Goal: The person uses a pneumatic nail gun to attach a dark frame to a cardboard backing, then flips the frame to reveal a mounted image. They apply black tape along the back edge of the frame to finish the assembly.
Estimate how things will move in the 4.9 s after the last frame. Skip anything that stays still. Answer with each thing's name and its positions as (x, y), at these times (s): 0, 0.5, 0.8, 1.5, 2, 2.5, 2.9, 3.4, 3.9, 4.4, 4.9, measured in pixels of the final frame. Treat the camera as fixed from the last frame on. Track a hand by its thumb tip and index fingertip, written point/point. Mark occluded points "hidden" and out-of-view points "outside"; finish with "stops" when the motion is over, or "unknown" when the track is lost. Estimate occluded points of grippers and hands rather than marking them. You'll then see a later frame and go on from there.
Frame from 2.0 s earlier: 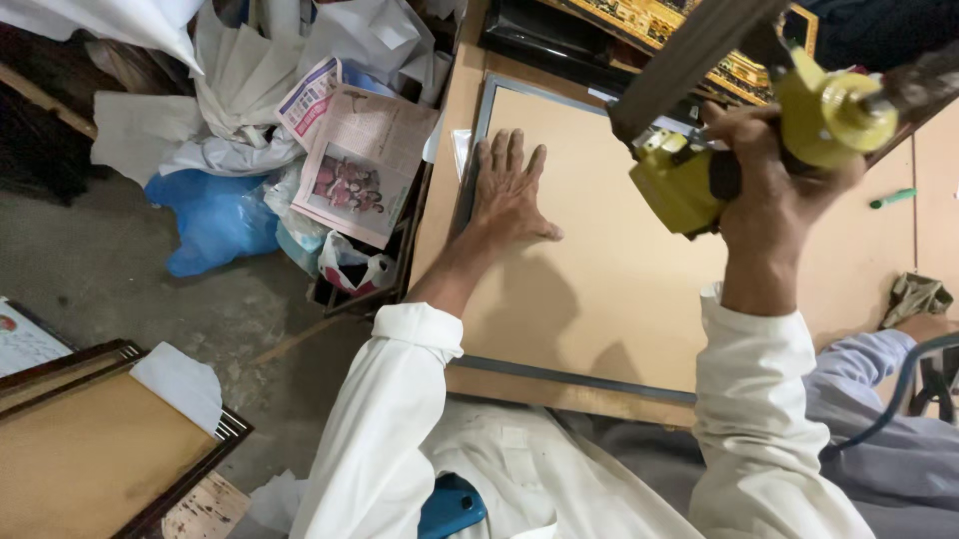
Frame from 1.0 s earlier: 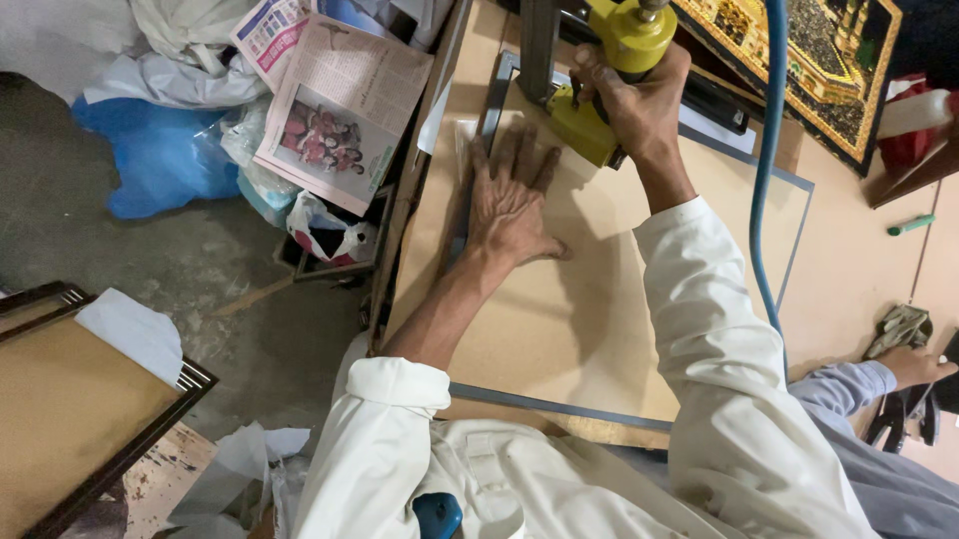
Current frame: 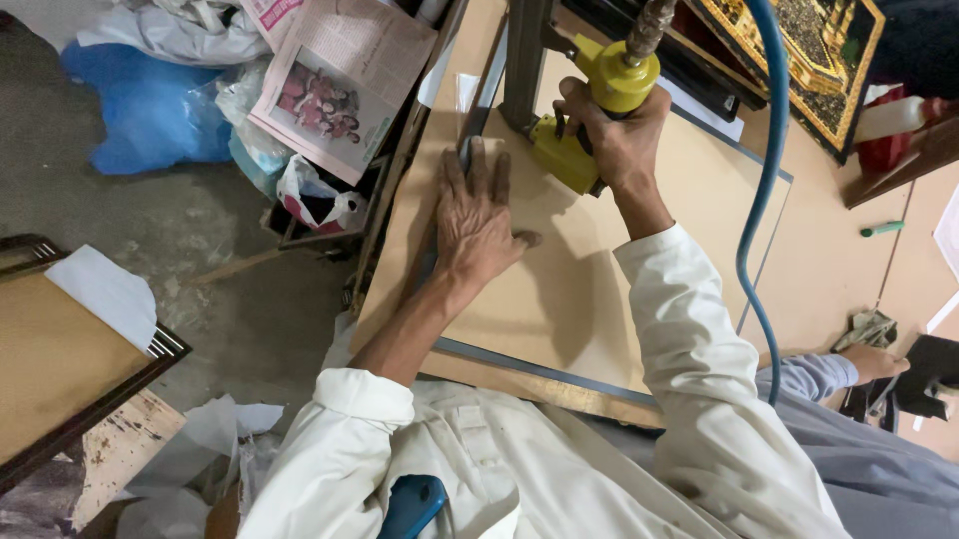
yellow pneumatic nail gun: (581, 102) (580, 102) (558, 168) (555, 219) (513, 239) (503, 247) (500, 250) (519, 304) (488, 303) (650, 353) (799, 448)
left hand: (540, 238)/(499, 152) (534, 234)/(493, 151) (510, 272)/(464, 209) (497, 285)/(448, 227) (476, 317)/(426, 275) (479, 320)/(429, 279) (478, 317)/(430, 277) (464, 321)/(406, 294) (460, 318)/(402, 301) (458, 327)/(409, 299) (645, 375)/(693, 308)
right hand: (566, 87)/(575, 101) (569, 89)/(577, 93) (548, 164)/(554, 161) (547, 218)/(554, 206) (500, 249)/(509, 245) (488, 258)/(499, 252) (484, 262)/(496, 254) (512, 325)/(517, 309) (475, 325)/(483, 311) (642, 368)/(660, 360) (808, 454)/(826, 451)

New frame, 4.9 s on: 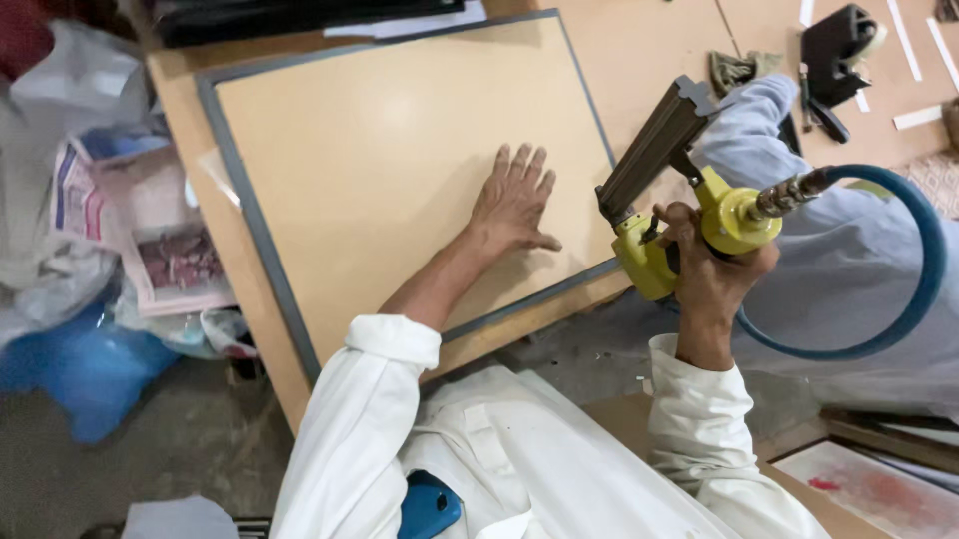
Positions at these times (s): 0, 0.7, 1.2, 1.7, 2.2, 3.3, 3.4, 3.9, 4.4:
yellow pneumatic nail gun: (689, 210) (647, 78) (677, 134) (689, 117) hidden (659, 96) stops
dark picture frame with cardboard backing: (420, 180) (420, 180) (420, 180) (420, 180) (436, 182) (438, 195) (440, 195) (400, 179) (440, 165)
left hand: (559, 253)/(552, 169) (570, 120)/(545, 76) (574, 98)/(576, 46) (557, 96)/(548, 55) (256, 158)/(206, 147) (251, 131)/(226, 122) (250, 133)/(228, 122) (238, 127)/(213, 114) (519, 78)/(525, 55)
right hand: (683, 211)/(694, 196) (638, 68)/(652, 71) (673, 129)/(681, 126) (697, 93)/(714, 98) unknown

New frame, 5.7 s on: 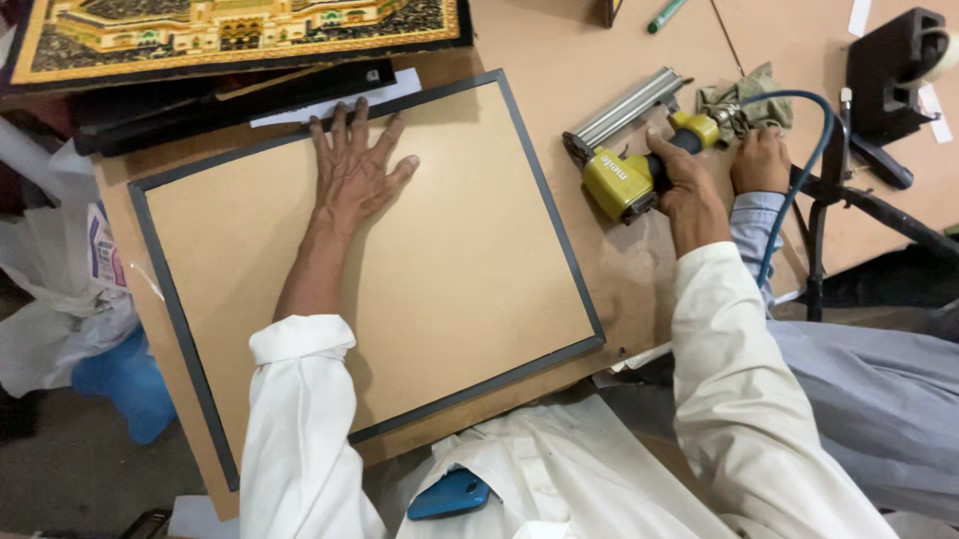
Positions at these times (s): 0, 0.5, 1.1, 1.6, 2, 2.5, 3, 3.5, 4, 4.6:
yellow pneumatic nail gun: (641, 153) (661, 145) (560, 146) (554, 135) (507, 172) (483, 154) (399, 204) (387, 206) (308, 233) (294, 236)
dark picture frame with cardboard backing: (367, 269) (372, 315) (371, 333) stops
left hand: (424, 158)/(409, 106) (442, 198)/(422, 148) (454, 217)/(433, 172) (454, 217)/(433, 170) (425, 230)/(406, 181) (422, 228)/(403, 178) (367, 252)/(346, 201) (373, 247)/(350, 196) (307, 263)/(286, 218) (312, 267)/(283, 217)
right hand: (644, 118)/(651, 128) (657, 109)/(684, 116) (558, 126)/(579, 131) (548, 108)/(570, 123) (506, 156)/(530, 165) (481, 138)/(505, 144) (404, 192)/(428, 196) (395, 194)/(420, 194) (317, 225)/(340, 224) (305, 221)/(324, 227)

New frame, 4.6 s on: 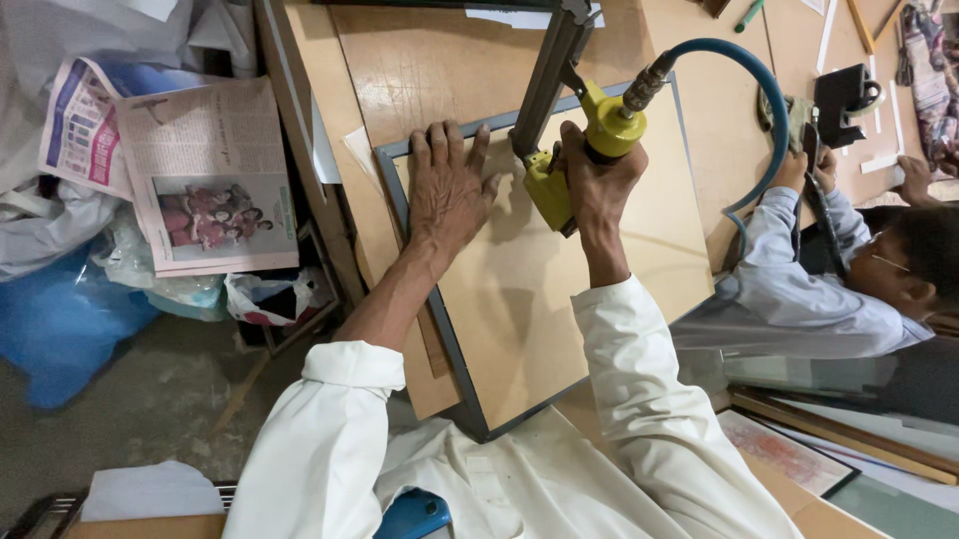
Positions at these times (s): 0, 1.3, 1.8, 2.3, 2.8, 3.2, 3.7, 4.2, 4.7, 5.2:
yellow pneumatic nail gun: (572, 138) (524, 153) (523, 151) (491, 167) (479, 159) (648, 197) (765, 136) (735, 136) (741, 128) (746, 122)
dark picture frame with cardboard backing: (551, 252) (551, 252) (551, 252) (551, 252) (551, 252) (551, 252) (549, 233) (552, 219) (562, 227) (610, 200)
left hand: (502, 177)/(481, 121) (456, 176)/(416, 132) (449, 178)/(417, 132) (433, 192)/(385, 103) (429, 189)/(384, 112) (432, 195)/(380, 113) (413, 288)/(365, 258) (521, 212)/(507, 172) (558, 122)/(521, 82) (608, 53)/(550, 1)
right hand: (565, 127)/(582, 135) (516, 146)/(531, 152) (513, 140)/(527, 146) (479, 164)/(498, 169) (472, 156)/(493, 156) (663, 178)/(671, 185) (784, 97)/(786, 102) (739, 116)/(752, 116) (612, 350)/(599, 343) (670, 315)/(669, 298)

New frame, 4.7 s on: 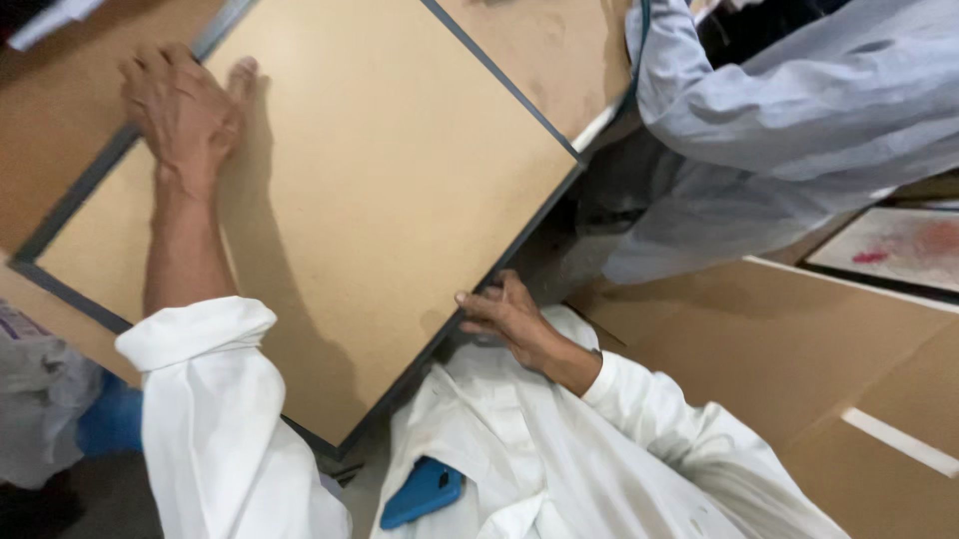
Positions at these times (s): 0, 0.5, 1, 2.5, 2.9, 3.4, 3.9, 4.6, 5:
yellow pneumatic nail gun: outside outside outside outside outside outside outside (65, 18) outside
dark picture frame with cardboard backing: (330, 187) (266, 158) (191, 124) (310, 156) (300, 177) (296, 165) stops
left hand: (247, 67)/(177, 52) outside (260, 336)/(266, 320) (204, 157)/(120, 147) (190, 151)/(78, 156) (193, 162)/(82, 160) (161, 141)/(58, 173) (176, 152)/(79, 173) (188, 154)/(94, 176)
right hand: (466, 292)/(488, 275) (475, 234)/(498, 200) outside (181, 129)/(144, 52) outside outside outside (99, 12)/outside outside

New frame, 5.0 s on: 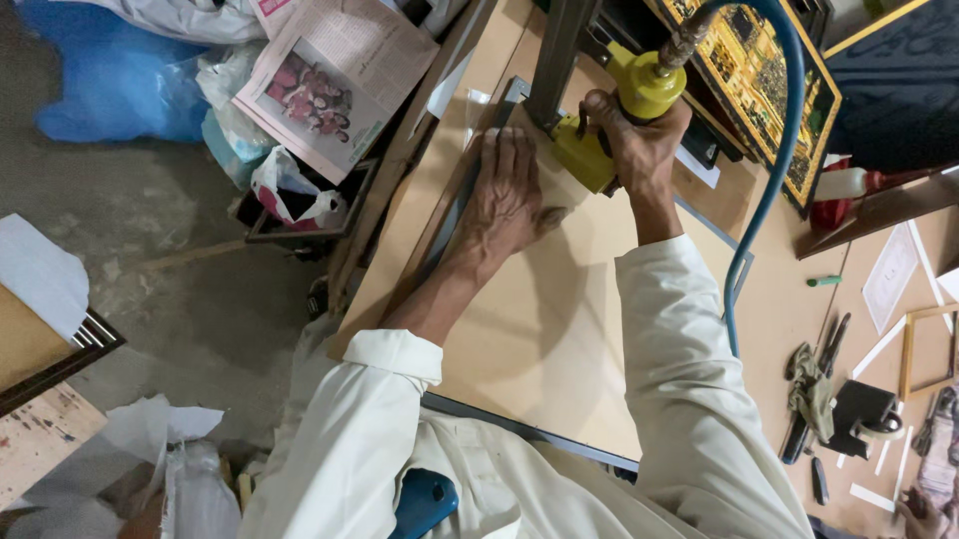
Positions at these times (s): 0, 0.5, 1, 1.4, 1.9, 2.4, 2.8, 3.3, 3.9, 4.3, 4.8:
yellow pneumatic nail gun: (602, 105) (590, 109) (603, 146) (569, 180) (547, 245) (527, 250) (497, 310) (495, 359) (461, 372) (490, 378) (745, 452)
dark picture frame with cardboard backing: (562, 284) (562, 284) (562, 284) (562, 284) (562, 284) (562, 284) (559, 279) (542, 315) (542, 318) (547, 308) (598, 320)
left hand: (565, 214)/(522, 140) (565, 215)/(526, 144) (551, 237)/(514, 167) (531, 264)/(487, 196) (498, 305)/(446, 241) (489, 304)/(438, 241) (449, 350)/(402, 314) (429, 354)/(382, 324) (405, 352)/(387, 325) (405, 350)/(389, 323) (478, 424)/(460, 378)
right hand: (594, 97)/(606, 97) (580, 105)/(595, 104) (593, 136)/(609, 132) (560, 170)/(573, 172) (544, 241)/(558, 227) (527, 248)/(540, 236) (496, 299)/(508, 285) (497, 341)/(508, 322) (467, 356)/(481, 335) (508, 361)/(519, 346) (744, 449)/(759, 456)

